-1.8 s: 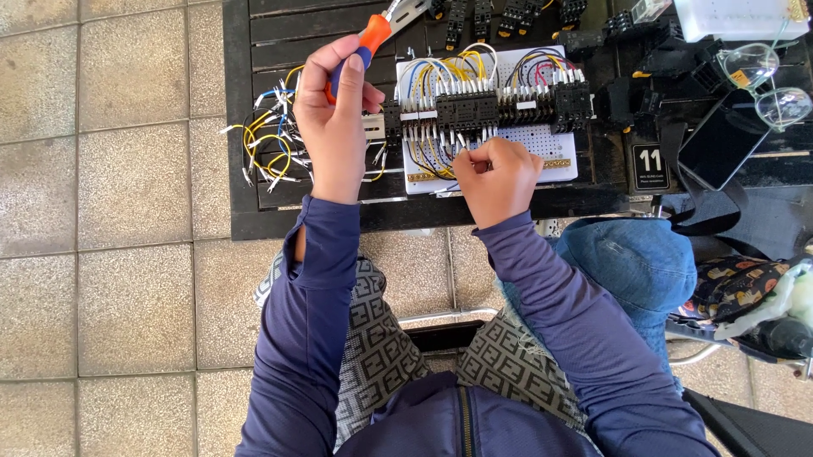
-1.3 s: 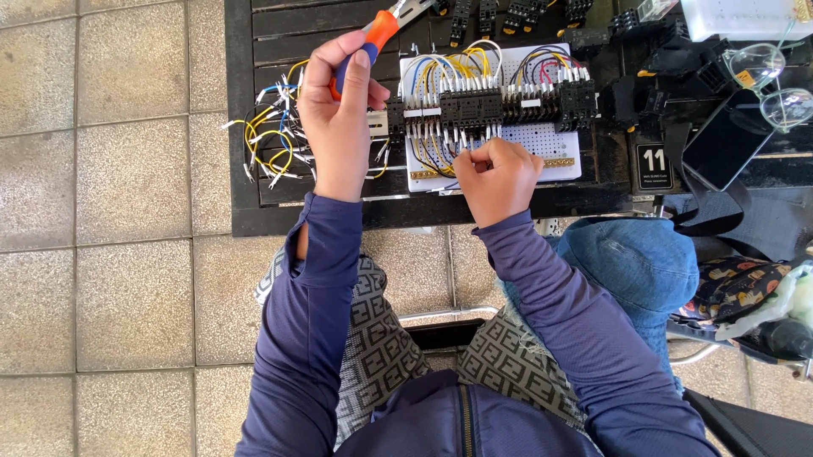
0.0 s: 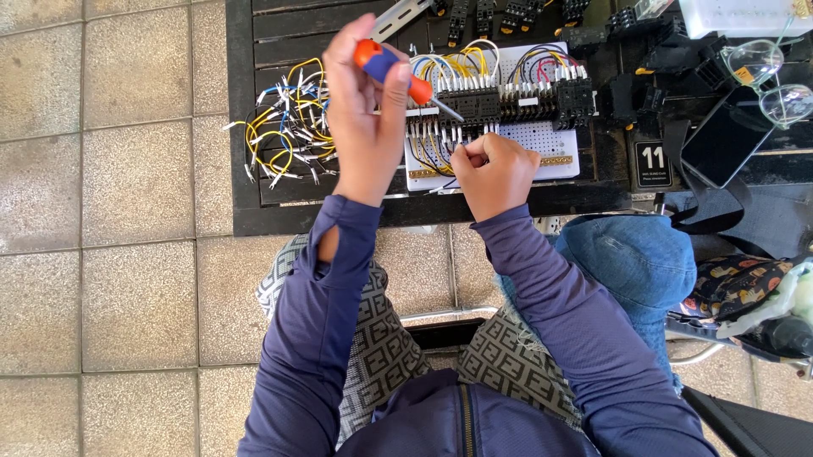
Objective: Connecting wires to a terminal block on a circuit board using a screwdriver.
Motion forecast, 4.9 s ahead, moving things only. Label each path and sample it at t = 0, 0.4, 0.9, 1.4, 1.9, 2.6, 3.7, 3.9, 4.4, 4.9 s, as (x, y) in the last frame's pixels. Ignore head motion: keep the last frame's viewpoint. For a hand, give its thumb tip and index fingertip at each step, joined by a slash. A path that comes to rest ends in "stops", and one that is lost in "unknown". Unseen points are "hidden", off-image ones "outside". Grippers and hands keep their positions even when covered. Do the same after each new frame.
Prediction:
orange and blue screwdriver: (410, 85) (430, 85) (463, 75) (466, 68) (471, 73) hidden (472, 76) (470, 76) (484, 70) (493, 81)
dark wire with white ferrules: (447, 185) (449, 183) (449, 184) (450, 183) (450, 183) (451, 183) (482, 155) (489, 144) (483, 162) (476, 173)
left hand: (402, 67)/(370, 27) (432, 75)/(415, 31) (465, 80)/(478, 6) (468, 62)/outside (475, 67)/(496, 24) (471, 58)/(503, 9) (469, 56)/(491, 13) (466, 54)/(490, 14) (481, 64)/(508, 30) (494, 73)/(512, 33)
right hand: (466, 151)/(470, 170) (464, 150)/(471, 169) (464, 153)/(471, 167) (463, 151)/(471, 167) (466, 153)/(472, 165) (464, 155)/(473, 164) (512, 119)/(513, 123) (519, 120)/(523, 118) (503, 125)/(506, 122) (486, 140)/(492, 142)

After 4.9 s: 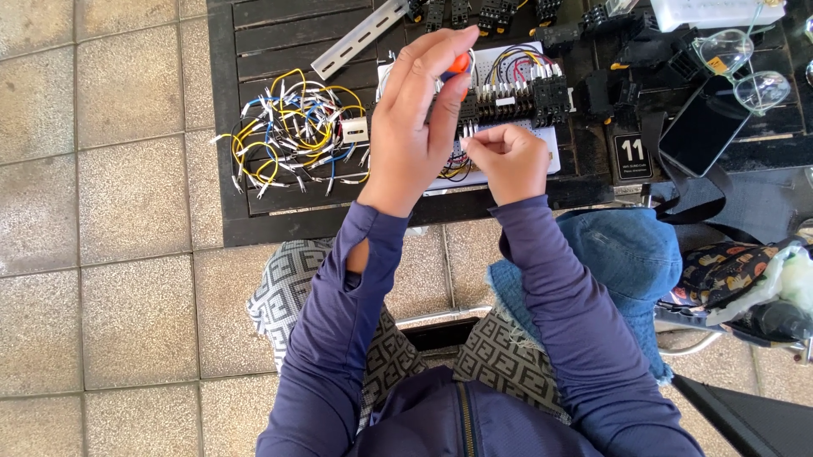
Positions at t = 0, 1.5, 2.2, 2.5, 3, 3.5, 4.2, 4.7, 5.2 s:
orange and blue screwdriver: (457, 83) (462, 90) hidden hidden hidden hidden hidden (481, 64) (489, 71)
left hand: (458, 75)/(470, 35) (455, 73)/(476, 33) (506, 77)/(519, 21) (532, 72)/(501, 3) (497, 80)/(505, 19) (494, 54)/(484, 44) (496, 56)/(476, 50) (485, 64)/(473, 10) (512, 57)/(492, 25)
right hand: (465, 141)/(471, 142) (472, 136)/(472, 138) (469, 149)/(475, 154) (478, 150)/(480, 160) (486, 152)/(481, 160) (485, 149)/(477, 149) (472, 151)/(470, 149) (480, 157)/(484, 170) (475, 147)/(470, 134)

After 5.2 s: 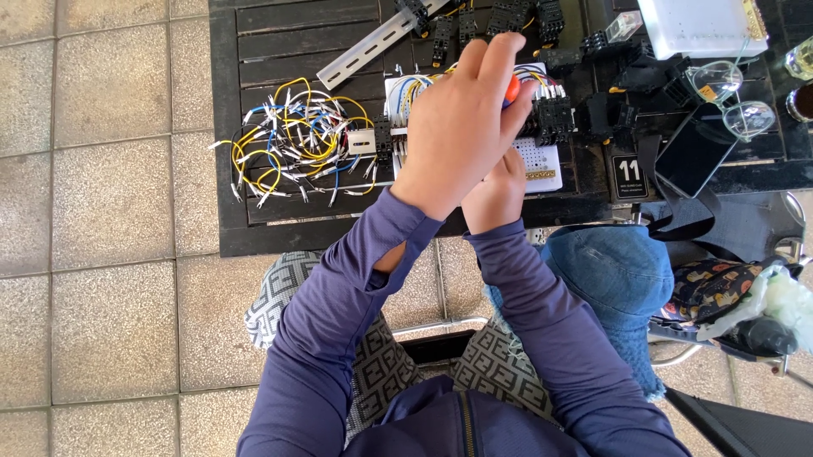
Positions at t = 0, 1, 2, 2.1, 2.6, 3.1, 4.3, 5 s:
orange and blue screwdriver: (509, 94) hidden hidden hidden (492, 108) (498, 112) hidden (494, 92)
left hand: (533, 82)/(515, 50) (497, 88)/(504, 20) (515, 74)/(501, 30) (517, 73)/(502, 16) (531, 85)/(529, 25) (542, 87)/(548, 40) (524, 81)/(542, 53) (501, 96)/(533, 54)
right hand: (483, 164)/(479, 151) (486, 165)/(491, 176) (487, 175)/(485, 179) (491, 175)/(487, 184) (481, 165)/(489, 168) (483, 165)/(489, 179) (480, 165)/(483, 151) (472, 160)/(483, 137)

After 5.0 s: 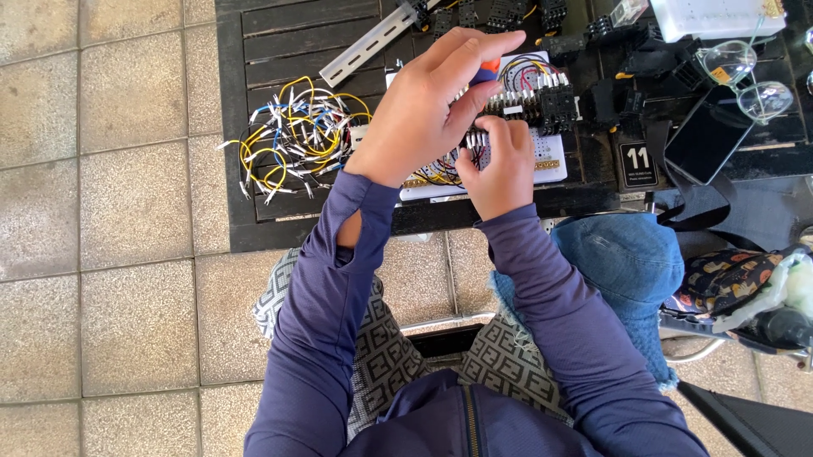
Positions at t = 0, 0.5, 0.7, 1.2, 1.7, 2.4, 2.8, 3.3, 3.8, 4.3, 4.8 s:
orange and blue screwdriver: (481, 79) (467, 73) (462, 82) (457, 85) (454, 91) (472, 92) (470, 96) (450, 94) (449, 88) (473, 76) (320, 76)
left hand: (489, 83)/(517, 38) (475, 59)/(488, 7) (466, 67)/(484, 20) (460, 62)/(477, 13) (451, 68)/(476, 23) (458, 84)/(500, 52) (497, 69)/(462, 88) (455, 100)/(472, 6) (456, 79)/(466, 5) (480, 70)/(480, 10) (329, 41)/(310, 1)
right hand: (470, 151)/(480, 127) (468, 145)/(478, 124) (470, 146)/(478, 124) (468, 150)/(478, 127) (457, 155)/(485, 115) (517, 122)/(514, 114) (446, 130)/(456, 132) (468, 129)/(474, 141) (463, 120)/(456, 123) (467, 118)/(468, 134) (465, 136)/(469, 92)

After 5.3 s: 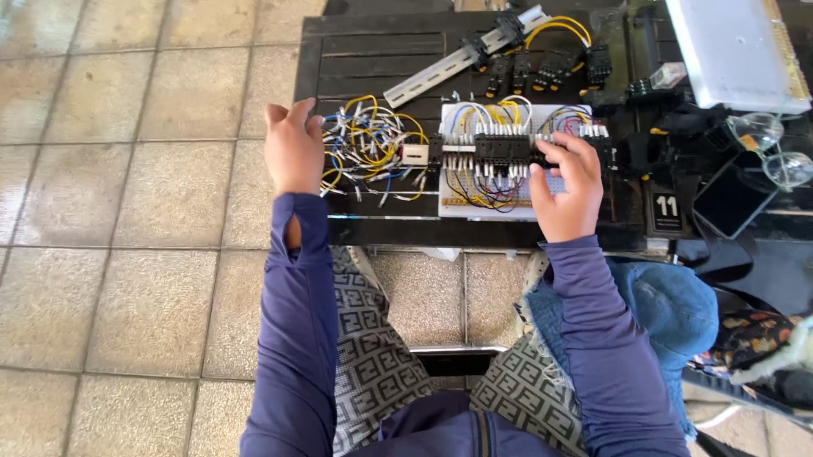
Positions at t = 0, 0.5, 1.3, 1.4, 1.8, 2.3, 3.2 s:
orange and blue screwdriver: hidden hidden hidden hidden (458, 234) (436, 231) (420, 183)
blue wire with white ferrules: (329, 121) (354, 104) (486, 175) (496, 176) (510, 188) (507, 193) (502, 190)
left hand: (318, 122)/(310, 105) (348, 107)/(350, 102) (484, 169)/(483, 167) (493, 182)/(489, 184) (513, 170)/(511, 187) (493, 174)/(493, 179) (432, 151)/(443, 118)
right hand: (539, 162)/(541, 142) (572, 151)/(572, 134) (499, 179)/(504, 159) (503, 184)/(498, 176) (512, 195)/(509, 195) (512, 199)/(512, 203) (505, 196)/(507, 202)

